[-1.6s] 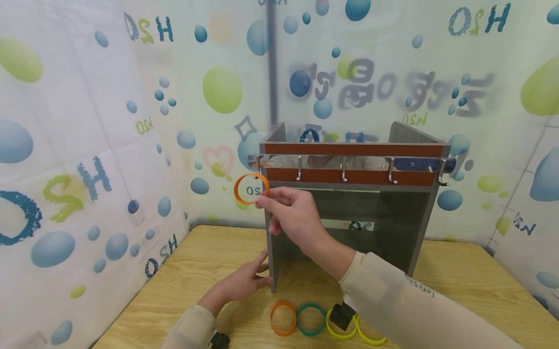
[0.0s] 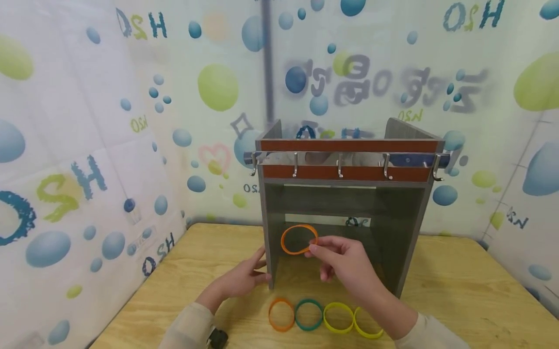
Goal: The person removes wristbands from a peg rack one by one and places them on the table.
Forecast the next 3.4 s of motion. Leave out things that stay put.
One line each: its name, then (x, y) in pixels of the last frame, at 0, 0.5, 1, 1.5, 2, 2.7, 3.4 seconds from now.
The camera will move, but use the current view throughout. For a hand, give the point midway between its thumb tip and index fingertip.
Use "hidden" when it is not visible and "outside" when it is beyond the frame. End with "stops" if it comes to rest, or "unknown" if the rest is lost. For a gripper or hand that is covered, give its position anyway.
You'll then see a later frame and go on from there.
orange wristband: (299, 239) (334, 259) (379, 270) (401, 287) (404, 308) (400, 317) (400, 322)
right hand: (304, 246) (338, 265) (381, 279) (407, 294) (411, 316) (407, 326) (408, 334)

